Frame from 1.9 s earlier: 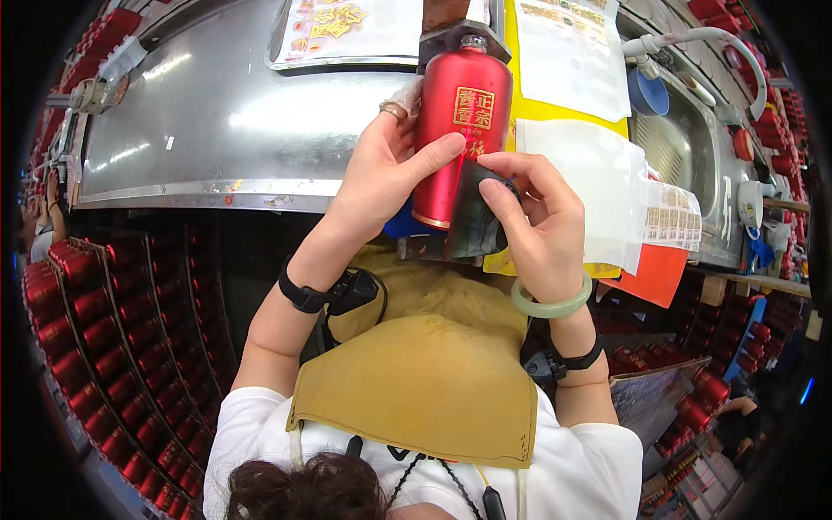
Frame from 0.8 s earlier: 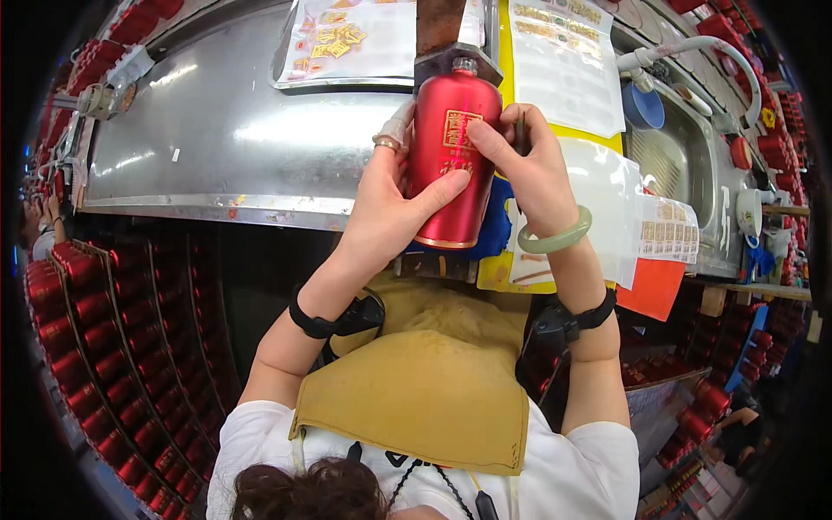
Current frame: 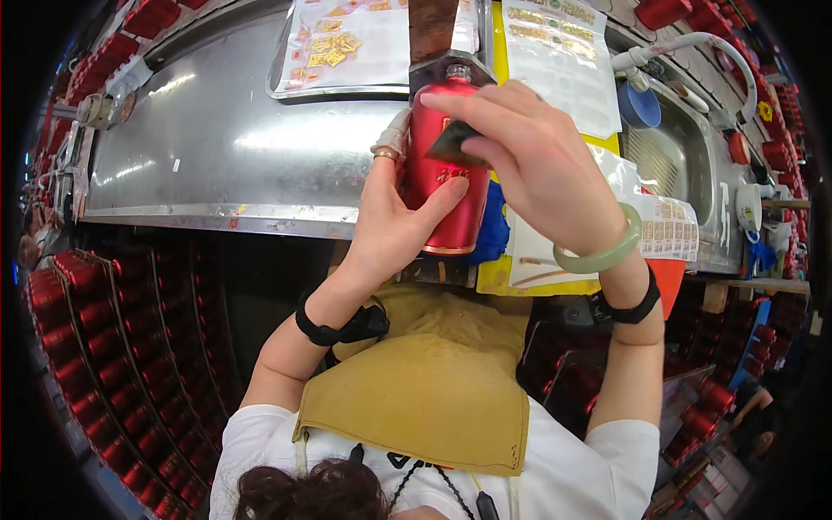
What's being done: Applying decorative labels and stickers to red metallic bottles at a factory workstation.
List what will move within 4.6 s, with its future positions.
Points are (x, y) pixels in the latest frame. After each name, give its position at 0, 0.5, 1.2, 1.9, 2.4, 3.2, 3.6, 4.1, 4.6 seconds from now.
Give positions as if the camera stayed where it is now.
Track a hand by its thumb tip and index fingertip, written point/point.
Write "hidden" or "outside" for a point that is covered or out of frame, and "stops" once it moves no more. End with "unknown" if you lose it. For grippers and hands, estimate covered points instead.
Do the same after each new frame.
red bottle with square gold label: (445, 165) (449, 158) (449, 158) (548, 277) (666, 444) (714, 395) hidden hidden hidden
dark green scraper card: (454, 143) (461, 102) hidden hidden hidden hidden hidden hidden hidden
left hand: (467, 180)/(427, 117) (296, 143)/(348, 112) (354, 115)/(405, 109) (517, 350)/(583, 225) (522, 158)/(541, 109) (512, 166)/(526, 134) outside outside outside
right hand: (486, 128)/(460, 95) (486, 152)/(467, 134) (506, 26)/(504, 6) (631, 339)/(631, 328) (677, 462)/(675, 461) (727, 420)/(737, 415) (693, 81)/(688, 41) outside outside

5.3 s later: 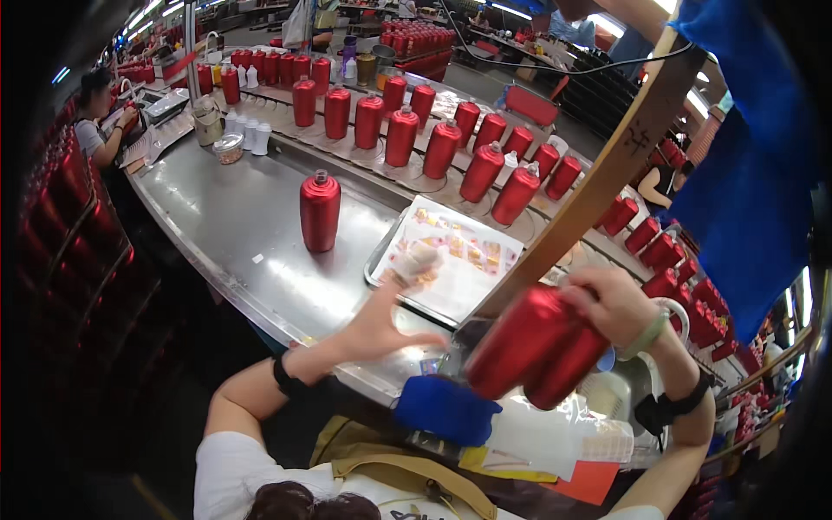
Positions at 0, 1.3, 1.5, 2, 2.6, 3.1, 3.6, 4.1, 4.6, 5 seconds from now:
dark green scraper card: hidden (483, 376) (483, 377) (481, 384) hidden hidden hidden hidden (536, 292) (561, 351)
plain red metallic bottle: (515, 342) (342, 265) stops
red metallic bottle: (568, 364) (445, 375) (445, 374) (449, 364) (448, 364) (450, 364) (451, 365) (453, 367) (444, 370) (451, 363)
gold Chinese character decal: hidden hidden hidden hidden hidden hidden (461, 277) (462, 275) (506, 290) (523, 344)
left hand: (424, 327)/(412, 243) (450, 360)/(443, 355) (456, 363)/(443, 349) (409, 382)/(421, 349) (427, 360)/(430, 328) (435, 358)/(438, 328) (432, 358)/(436, 332) (429, 358)/(432, 334) (426, 363)/(429, 337) (453, 375)/(444, 319)
right hand: (569, 292)/(567, 294) (461, 366)/(478, 341) (460, 368)/(474, 341) (458, 377)/(490, 340) (454, 297)/(431, 265) (472, 299)/(470, 288) (457, 276)/(461, 272) (448, 279)/(449, 268) (512, 289)/(515, 286) (534, 345)/(537, 322)

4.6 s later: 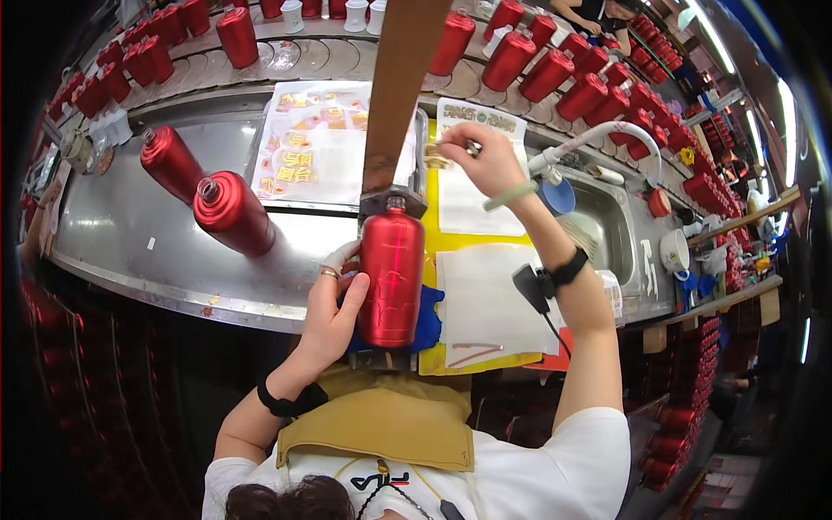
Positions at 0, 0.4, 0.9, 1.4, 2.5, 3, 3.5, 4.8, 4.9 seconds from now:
dark green scraper card: (473, 148) (522, 223) (449, 257) (447, 224) (447, 259) (447, 260) hidden hidden hidden
gold Chinese character decal: (435, 155) (473, 223) (404, 260) (401, 259) (400, 263) (399, 263) (400, 262) (397, 270) (395, 269)
left hand: (366, 279)/(360, 244) (401, 284)/(369, 217) (391, 272)/(365, 220) (406, 276)/(371, 216) (391, 248)/(367, 210) (397, 257)/(367, 211) (388, 246)/(369, 211) (409, 237)/(387, 205) (405, 233)/(385, 206)
right hand: (442, 152)/(444, 146) (486, 222)/(482, 193) (419, 263)/(408, 224) (411, 227)/(412, 187) (405, 256)/(419, 218) (404, 258)/(420, 217) unknown

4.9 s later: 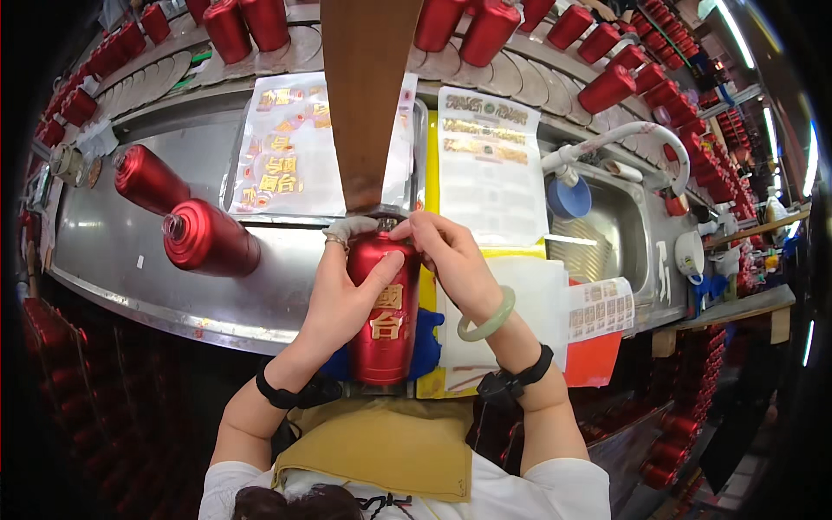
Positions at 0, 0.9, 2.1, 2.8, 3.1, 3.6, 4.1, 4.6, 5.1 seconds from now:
dark green scraper card: hidden (463, 216) (387, 351) (462, 260) (358, 328) (477, 237) (528, 196) (568, 203) (494, 345)
gold band decal with green emblem: (486, 151) (486, 151) (486, 151) (486, 151) (486, 151) (486, 151) (496, 163) (528, 198) (404, 341)
left hand: (398, 259)/(377, 225) (383, 367)/(399, 289) (299, 316)/(334, 244) (390, 339)/(404, 253) (319, 417)/(340, 340) (262, 362)/(280, 272) (295, 338)/(305, 254) (309, 327)/(337, 227) (359, 346)/(379, 316)
right hand: (408, 222)/(393, 239) (470, 197)/(451, 182) (403, 367)/(387, 361) (467, 256)/(481, 232) (393, 343)/(376, 336) (418, 310)/(403, 308) (529, 198)/(529, 183) (543, 204)/(554, 213) (445, 354)/(457, 348)

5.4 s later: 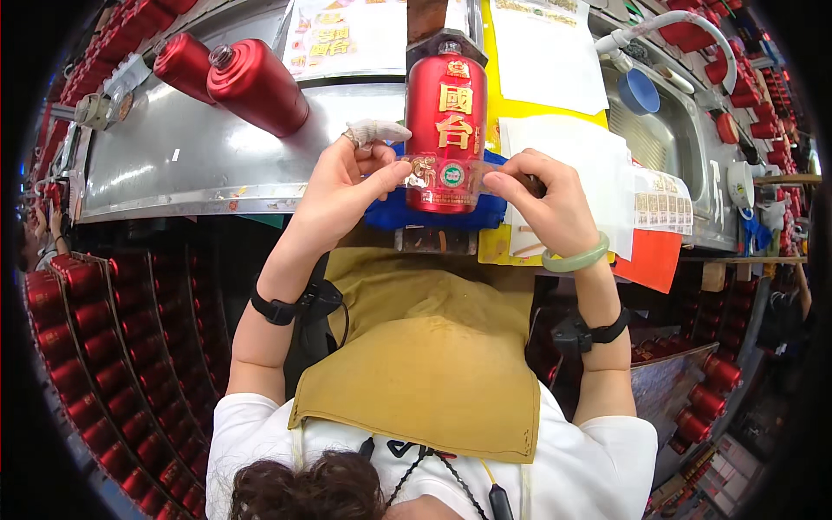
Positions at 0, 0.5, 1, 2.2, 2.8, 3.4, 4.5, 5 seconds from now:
dark green scraper card: (530, 185) (521, 179) (522, 180) (519, 179) (526, 174) hidden (471, 188) (503, 182)
gold Chinese character decal: (455, 109) (455, 109) (455, 109) (455, 109) (455, 109) (461, 103) (411, 110) (465, 110)
gold band decal with green emblem: (451, 175) (451, 175) (449, 175) (449, 177) (456, 179) (467, 172) (423, 175) (460, 175)
left hand: (407, 168)/(404, 140) (407, 163)/(404, 137) (406, 163)/(401, 138) (408, 165)/(398, 139) (390, 159)/(381, 131) (446, 218)/(422, 162) (441, 196)/(407, 126) (443, 200)/(456, 161)
right hand: (489, 182)/(499, 181) (483, 172)/(485, 177) (483, 173)/(485, 177) (481, 174)/(483, 178) (526, 167)/(519, 147) (441, 217)/(495, 126) (493, 161)/(497, 137) (514, 163)/(514, 149)

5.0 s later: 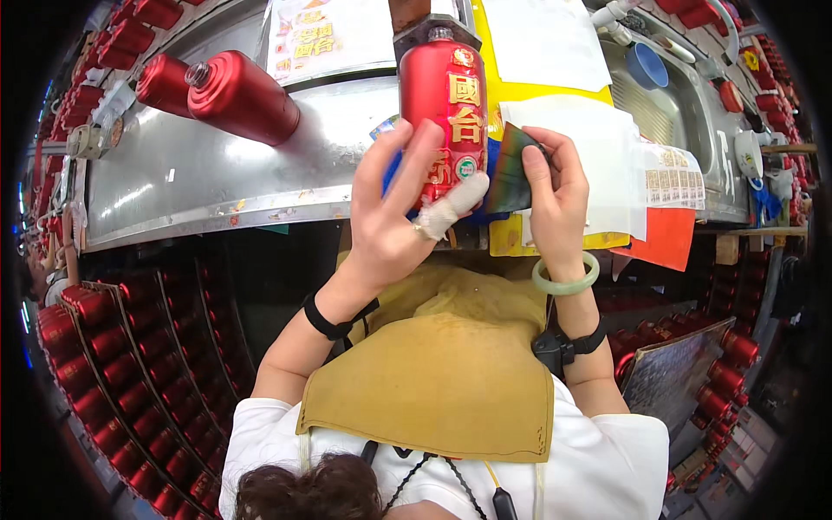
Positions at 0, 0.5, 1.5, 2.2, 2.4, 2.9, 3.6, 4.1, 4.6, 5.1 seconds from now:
dark green scraper card: (511, 172) (539, 154) (438, 163) (543, 105) (539, 116) (429, 215) (482, 121) (614, 111) (597, 214) (593, 223)
red metallic bottle: (445, 123) (444, 124) (447, 121) (445, 123) (443, 120) (444, 121) (438, 124) (440, 123) (447, 125) (472, 129)
gold Chinese character decal: (464, 100) hidden hidden (443, 98) (441, 98) (428, 101) (402, 105) (419, 101) (439, 97) (463, 100)
gold band decal with green emblem: (465, 168) (453, 167) (430, 162) (443, 168) (449, 169) (427, 168) (431, 167) (431, 163) (437, 165) (461, 172)
left hand: (449, 195)/(459, 155) (450, 209)/(400, 117) (453, 204)/(397, 127) (437, 204)/(432, 164) (449, 207)/(472, 187) (459, 201)/(398, 116) (438, 196)/(385, 113) (440, 196)/(400, 111) (458, 210)/(408, 118) (493, 225)/(470, 130)
right hand: (521, 151)/(520, 135) (548, 147)/(546, 122) (469, 197)/(455, 185) (541, 94)/(557, 80) (547, 104)/(562, 91) (461, 194)/(458, 183) (486, 146)/(485, 134) (581, 105)/(596, 105) (573, 217)/(587, 211) (582, 227)/(588, 221)

